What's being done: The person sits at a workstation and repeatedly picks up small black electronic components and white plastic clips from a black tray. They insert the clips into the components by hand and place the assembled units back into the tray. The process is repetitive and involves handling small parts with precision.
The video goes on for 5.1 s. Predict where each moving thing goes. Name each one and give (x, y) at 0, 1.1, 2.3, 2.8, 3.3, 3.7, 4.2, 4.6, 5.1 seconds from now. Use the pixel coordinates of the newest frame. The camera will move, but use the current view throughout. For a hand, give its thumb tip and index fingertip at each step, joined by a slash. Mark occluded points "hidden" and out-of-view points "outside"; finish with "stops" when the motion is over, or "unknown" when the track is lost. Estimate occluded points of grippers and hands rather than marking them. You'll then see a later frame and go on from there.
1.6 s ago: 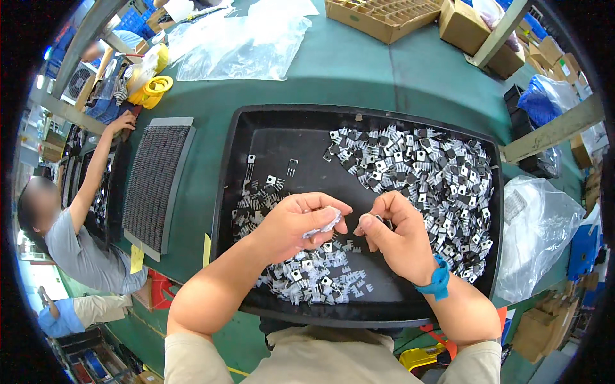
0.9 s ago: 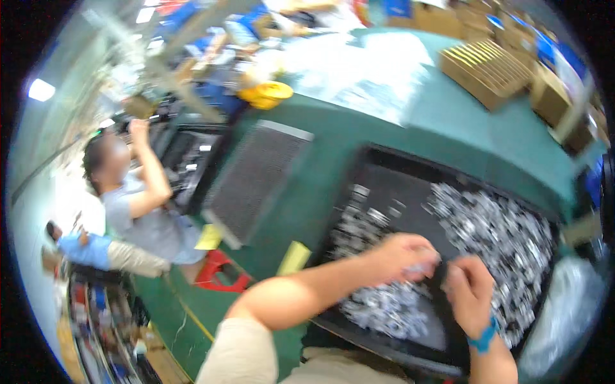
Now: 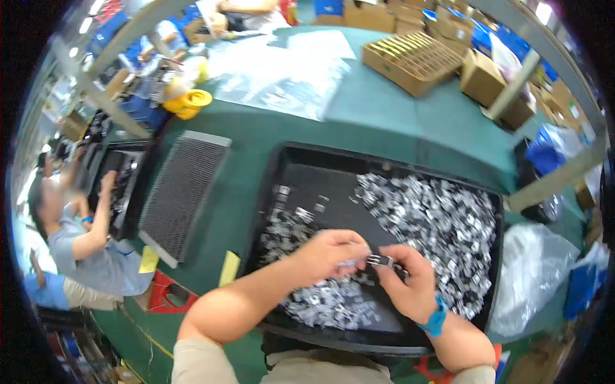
handful of white plastic clips: (347, 263) (349, 268) (346, 239) (347, 242) (339, 236) (345, 241) (342, 253) stops
black three-legged transistor: hidden hidden hidden hidden (364, 267) (370, 265) (375, 260) stops
left hand: (366, 247)/(368, 253) (364, 256)/(364, 260) (355, 242)/(362, 239) (359, 251)/(366, 240) (355, 243)/(359, 234) (356, 239)/(359, 238) (358, 242)/(361, 246) (360, 246)/(362, 255) (360, 248)/(362, 256)
right hand: (383, 268)/(388, 256) (376, 272)/(382, 262) (365, 273)/(359, 262) (354, 281)/(351, 275) (369, 274)/(367, 268) (377, 273)/(372, 259) (379, 270)/(380, 257) stops

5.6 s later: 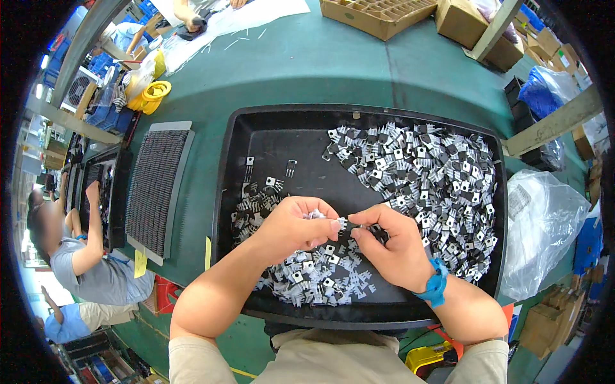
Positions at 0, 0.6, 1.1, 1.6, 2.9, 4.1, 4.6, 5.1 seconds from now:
handful of white plastic clips: (316, 216) (298, 208) (267, 185) (284, 185) (309, 236) (311, 222) (313, 228) (299, 207)
black three-legged transistor: (350, 225) (355, 213) hidden hidden hidden hidden hidden hidden
left hand: (339, 224)/(337, 224) (309, 185)/(318, 197) (267, 166)/(283, 164) (299, 182)/(312, 174) (326, 221)/(334, 222) (334, 229)/(332, 226) (330, 221)/(328, 223) (313, 212)/(317, 205)
right hand: (358, 233)/(354, 221) (367, 221)/(362, 208) (362, 155)/(357, 133) (347, 240)/(344, 228) (354, 234)/(353, 222) (349, 235)/(346, 223) (349, 232)/(343, 217) (362, 215)/(359, 211)

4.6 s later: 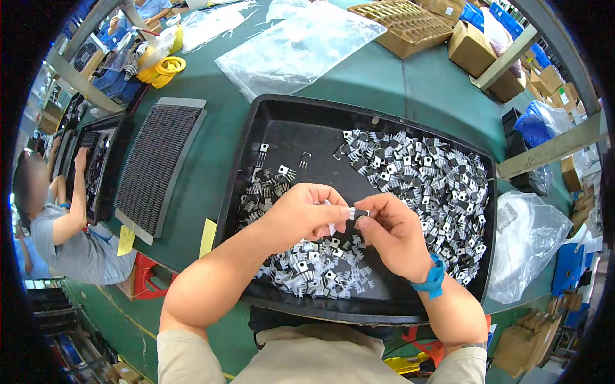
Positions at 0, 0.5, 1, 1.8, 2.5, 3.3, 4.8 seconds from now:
handful of white plastic clips: (329, 217) (319, 195) (316, 201) (325, 203) (324, 220) (324, 212) (323, 217)
left hand: (346, 211)/(343, 213) (332, 200)/(336, 194) (329, 196)/(337, 190) (343, 211)/(347, 209) (344, 209)/(346, 216) (347, 223)/(342, 223) (338, 200)/(345, 206)
right hand: (361, 224)/(357, 209) (376, 209)/(373, 205) (340, 255)/(342, 244) (360, 233)/(353, 219) (362, 237)/(364, 223) (357, 233)/(362, 212) (362, 222)/(359, 214)

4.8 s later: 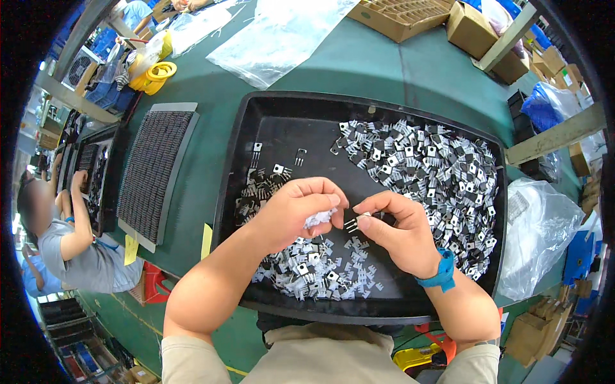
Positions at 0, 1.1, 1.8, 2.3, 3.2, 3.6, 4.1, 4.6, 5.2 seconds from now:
left hand: (334, 199)/(342, 205) (339, 224)/(356, 207) (337, 228)/(357, 212) (336, 227)/(356, 210) (338, 228)/(356, 208) (337, 228)/(355, 207) (336, 229)/(355, 208) (336, 229)/(355, 209) (339, 231)/(357, 213)
right hand: (361, 223)/(358, 213) (363, 230)/(361, 214) (358, 235)/(354, 220) (355, 236)/(352, 220) (354, 237)/(352, 220) (355, 237)/(354, 220) (354, 237)/(352, 221) stops

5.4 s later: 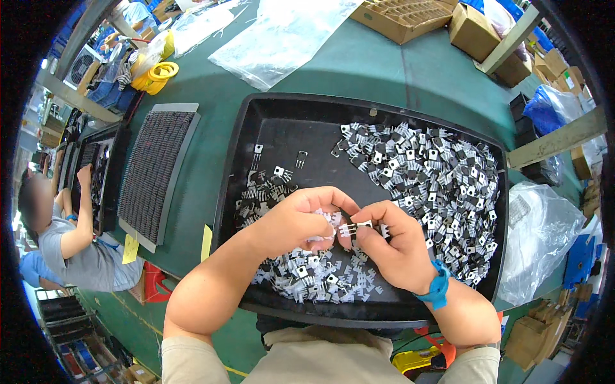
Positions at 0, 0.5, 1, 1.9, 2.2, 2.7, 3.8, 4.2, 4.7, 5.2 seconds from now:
handful of white plastic clips: (328, 223) (324, 217) (322, 215) (317, 218) (317, 210) (317, 210) (323, 224) (325, 227) (320, 230) (322, 217)
left hand: (333, 230)/(353, 215) (347, 225)/(345, 229) (344, 226)/(342, 230) (330, 206)/(341, 206) (327, 193)/(338, 186) (329, 192)/(347, 180) (342, 205)/(347, 209) (346, 210)/(348, 217) (344, 212)/(342, 215) (351, 222)/(346, 225)
right hand: (362, 231)/(357, 221) (364, 228)/(361, 216) (362, 229)/(358, 221) (361, 220)/(364, 221) (344, 247)/(345, 241) (329, 255)/(317, 244) (366, 227)/(370, 216) (366, 226)/(370, 216) (367, 223)/(368, 212) (359, 227)/(360, 216)

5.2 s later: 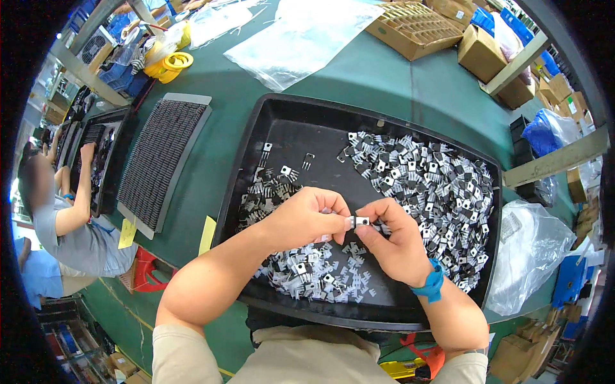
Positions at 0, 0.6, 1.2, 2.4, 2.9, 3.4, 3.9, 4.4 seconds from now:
handful of white plastic clips: (326, 217) (327, 202) (325, 214) (331, 231) (332, 233) (327, 210) (327, 212) (323, 194)
black three-legged transistor: hidden hidden (346, 249) (363, 219) (358, 220) (367, 213) (359, 220) hidden
left hand: (353, 224)/(348, 226) (338, 202)/(344, 197) (338, 205)/(352, 205) (350, 212)/(358, 221) (351, 213)/(358, 221) (352, 215)/(350, 218) (350, 221)/(346, 224) (341, 202)/(342, 191)
right hand: (360, 228)/(362, 219) (321, 270)/(320, 259) (350, 250)/(351, 238) (366, 222)/(372, 215) (363, 223)/(369, 218) (371, 218)/(375, 212) (362, 221)/(361, 215) (339, 262)/(338, 255)

